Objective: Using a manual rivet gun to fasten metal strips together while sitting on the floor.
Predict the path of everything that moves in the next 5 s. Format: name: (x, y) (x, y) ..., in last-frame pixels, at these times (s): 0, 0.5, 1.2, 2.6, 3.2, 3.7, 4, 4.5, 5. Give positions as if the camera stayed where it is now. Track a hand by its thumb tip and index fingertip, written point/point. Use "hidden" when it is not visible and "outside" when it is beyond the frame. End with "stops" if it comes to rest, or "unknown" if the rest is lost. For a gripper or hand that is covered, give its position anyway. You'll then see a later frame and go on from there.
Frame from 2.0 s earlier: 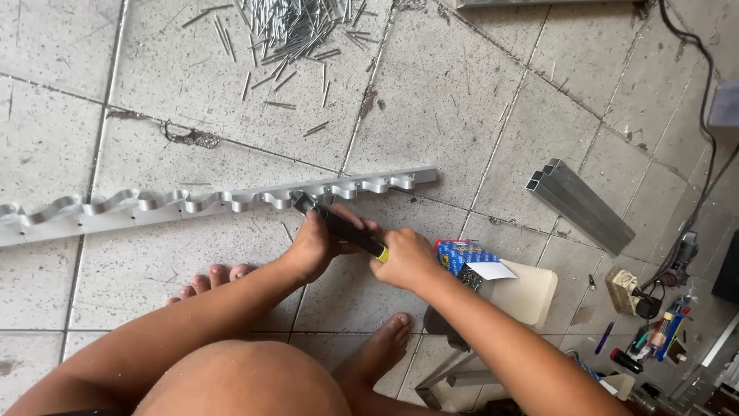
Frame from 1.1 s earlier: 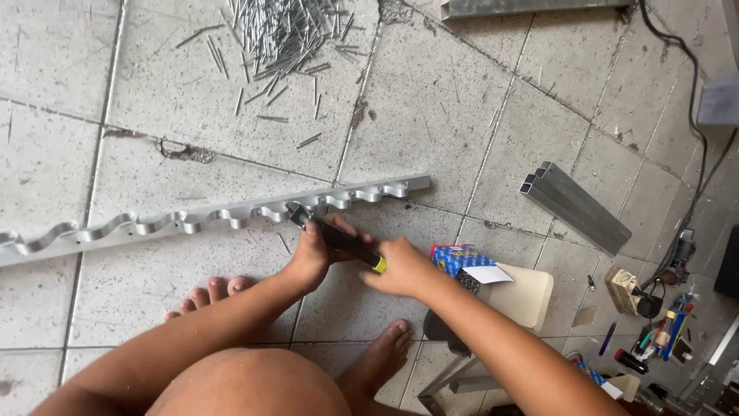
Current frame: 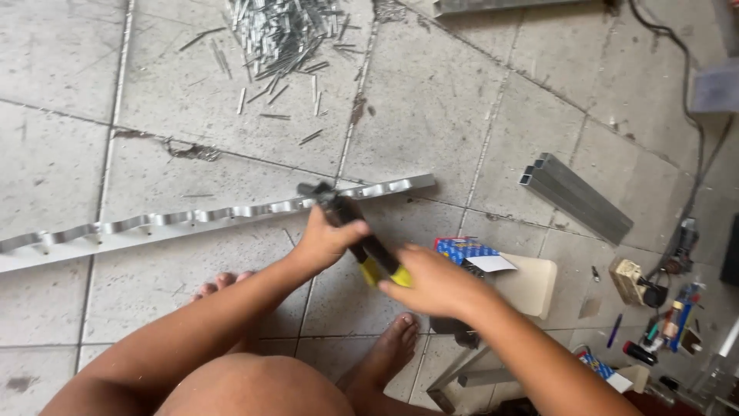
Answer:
black rivet gun with yellow grips: (360, 236) (357, 279) (357, 319) (342, 257) (317, 249) (324, 228) (342, 212) (345, 214) (329, 230)
left hand: (371, 231)/(358, 208) (360, 306)/(358, 265) (351, 338)/(337, 307) (361, 264)/(340, 258) (304, 262)/(294, 248) (247, 274)/(223, 215) (267, 261)/(242, 201) (269, 262)/(249, 210) (316, 229)/(304, 219)
right hand: (390, 288)/(399, 272) (478, 283)/(479, 268) (482, 286)/(487, 282) (387, 363)/(352, 308) (338, 308)/(354, 301) (350, 272)/(365, 267) (369, 252)/(395, 245) (368, 284)/(388, 246) (363, 279)/(372, 258)

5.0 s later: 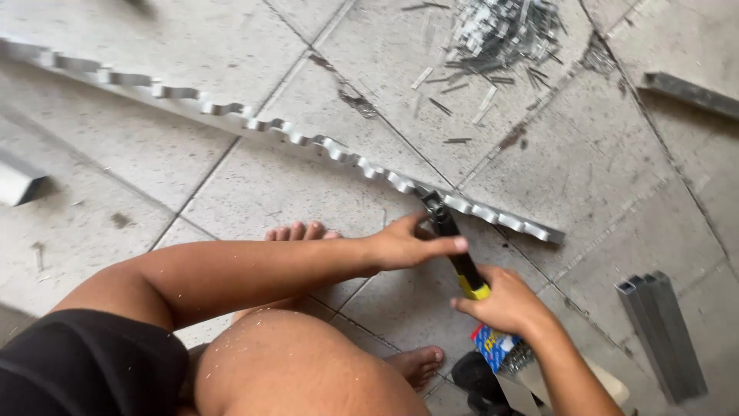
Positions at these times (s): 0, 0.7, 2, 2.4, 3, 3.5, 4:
black rivet gun with yellow grips: (455, 246) (436, 249) (443, 250) (438, 246) (445, 249) (449, 246) (454, 242)
left hand: (464, 245)/(435, 223) (426, 204)/(448, 246) (438, 204)/(451, 245) (440, 213)/(450, 248) (460, 211)/(458, 243) (447, 190)/(455, 234) (464, 198)/(466, 234)
right hand: (458, 307)/(469, 291) (446, 311)/(458, 291) (434, 304)/(447, 276) (437, 297)/(448, 290) (444, 304)/(454, 291) (430, 295)/(447, 288) (444, 268)/(452, 278)

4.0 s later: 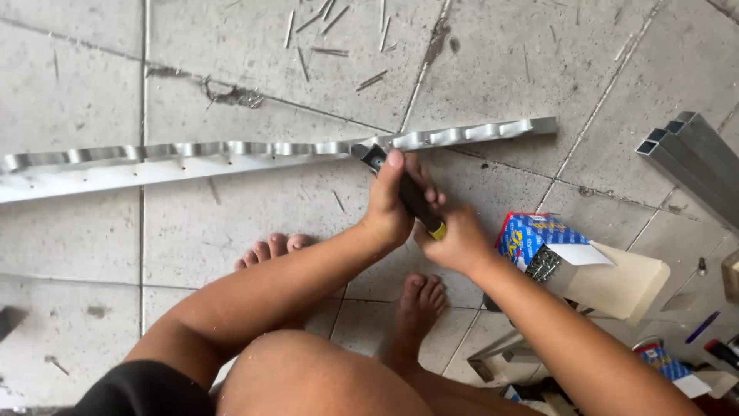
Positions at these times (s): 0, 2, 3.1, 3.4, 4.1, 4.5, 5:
black rivet gun with yellow grips: (410, 193) (475, 316) (404, 282) (394, 267) (373, 271) (418, 286) (441, 282)
small silver blind rivet: hidden hidden hidden hidden (560, 275) (467, 294) (452, 231)
left hand: (391, 145)/(415, 181) (387, 223)/(411, 197) (411, 309)/(419, 277) (384, 299)/(383, 257) (311, 270)/(295, 284) (371, 298)/(373, 294) (452, 304)/(420, 279)
right hand: (414, 220)/(428, 227) (464, 338)/(474, 339) (532, 268)/(538, 254) (545, 276)/(551, 265) (555, 280)/(560, 272) (478, 294)/(478, 282) (470, 299)/(458, 245)

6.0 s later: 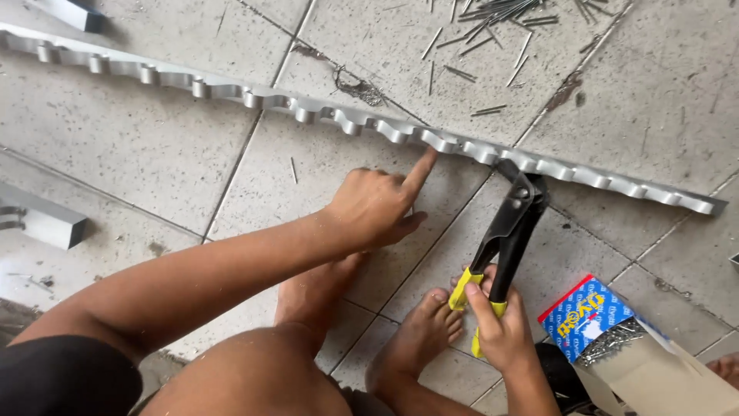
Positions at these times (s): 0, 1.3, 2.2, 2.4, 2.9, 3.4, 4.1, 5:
black rivet gun with yellow grips: (506, 237) (527, 232) (508, 230) (508, 249) (499, 227) (514, 241) (502, 249) (460, 307)
left hand: (418, 216)/(425, 145) (572, 176)/(574, 214) (540, 184)/(520, 200) (527, 191)/(513, 219) (527, 173)/(514, 209) (528, 174)/(518, 214) (563, 236)/(519, 217) (442, 326)/(444, 288)
right hand: (473, 292)/(465, 272) (488, 278)/(502, 287) (484, 299)/(491, 297) (504, 326)/(505, 326) (468, 279)/(490, 280) (478, 309)/(497, 293) (469, 297)/(477, 297) (609, 360)/(616, 353)

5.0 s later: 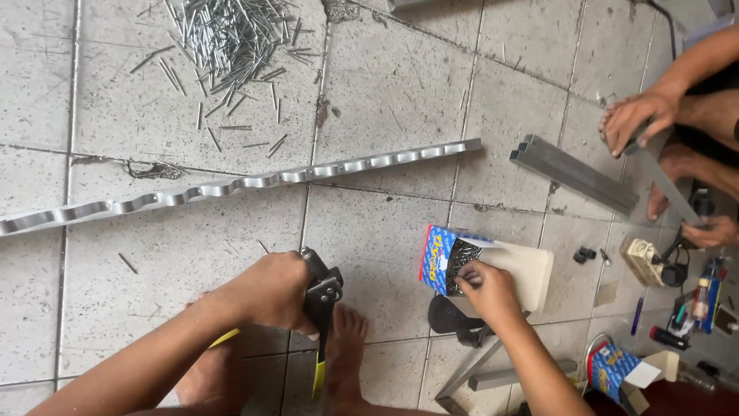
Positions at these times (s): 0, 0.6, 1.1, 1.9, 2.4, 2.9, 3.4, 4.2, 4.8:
black rivet gun with yellow grips: (319, 306) (317, 307) (326, 334) (320, 340) (316, 338) (318, 338) (316, 338) (321, 248) (318, 234)
small silver blind rivet: hidden (458, 276) (337, 276) (323, 276) (322, 274) (325, 276) (326, 281) (269, 205) hidden
left hand: (311, 330)/(300, 299) (303, 332)/(307, 301) (305, 347)/(312, 325) (298, 357)/(304, 332) (296, 349)/(302, 331) (296, 354)/(303, 332) (296, 356)/(301, 329) (311, 238)/(311, 242) (287, 209)/(311, 235)
right hand: (460, 284)/(460, 276) (458, 282)/(457, 278) (349, 274)/(345, 271) (324, 269)/(323, 268) (323, 263)/(323, 264) (327, 266)/(327, 268) (328, 280)/(325, 279) (344, 295)/(339, 279) (337, 252)/(345, 269)

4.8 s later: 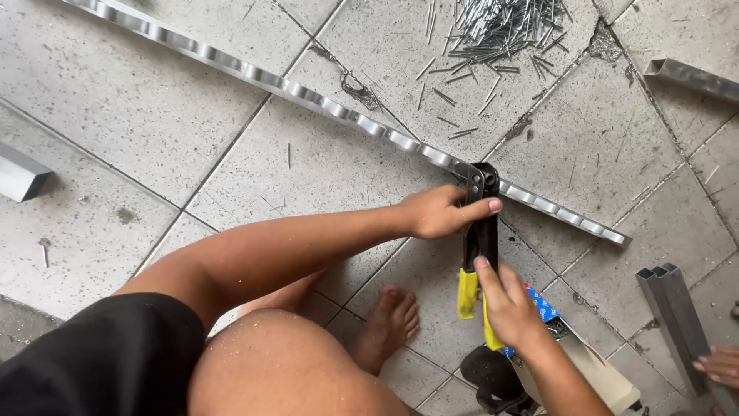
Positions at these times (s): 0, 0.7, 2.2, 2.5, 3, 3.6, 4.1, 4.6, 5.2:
black rivet gun with yellow grips: (480, 237) (491, 245) (470, 228) (478, 240) (471, 245) (470, 233) (508, 287) (470, 298) (479, 249)
left hand: (493, 205)/(470, 232) (505, 212)/(465, 250) (492, 186)/(484, 222) (489, 187)/(486, 226) (482, 188)/(478, 231) (488, 173)/(486, 223) (508, 317)/(518, 278) (456, 321)/(478, 287) (475, 265)/(484, 240)
right hand: (484, 264)/(468, 278) (465, 295)/(479, 284) (454, 279)/(461, 282) (464, 300)/(472, 291) (469, 313)/(476, 307) (451, 266)/(457, 279) (493, 355)/(484, 351) (578, 361)/(573, 370) (538, 354)/(542, 347)

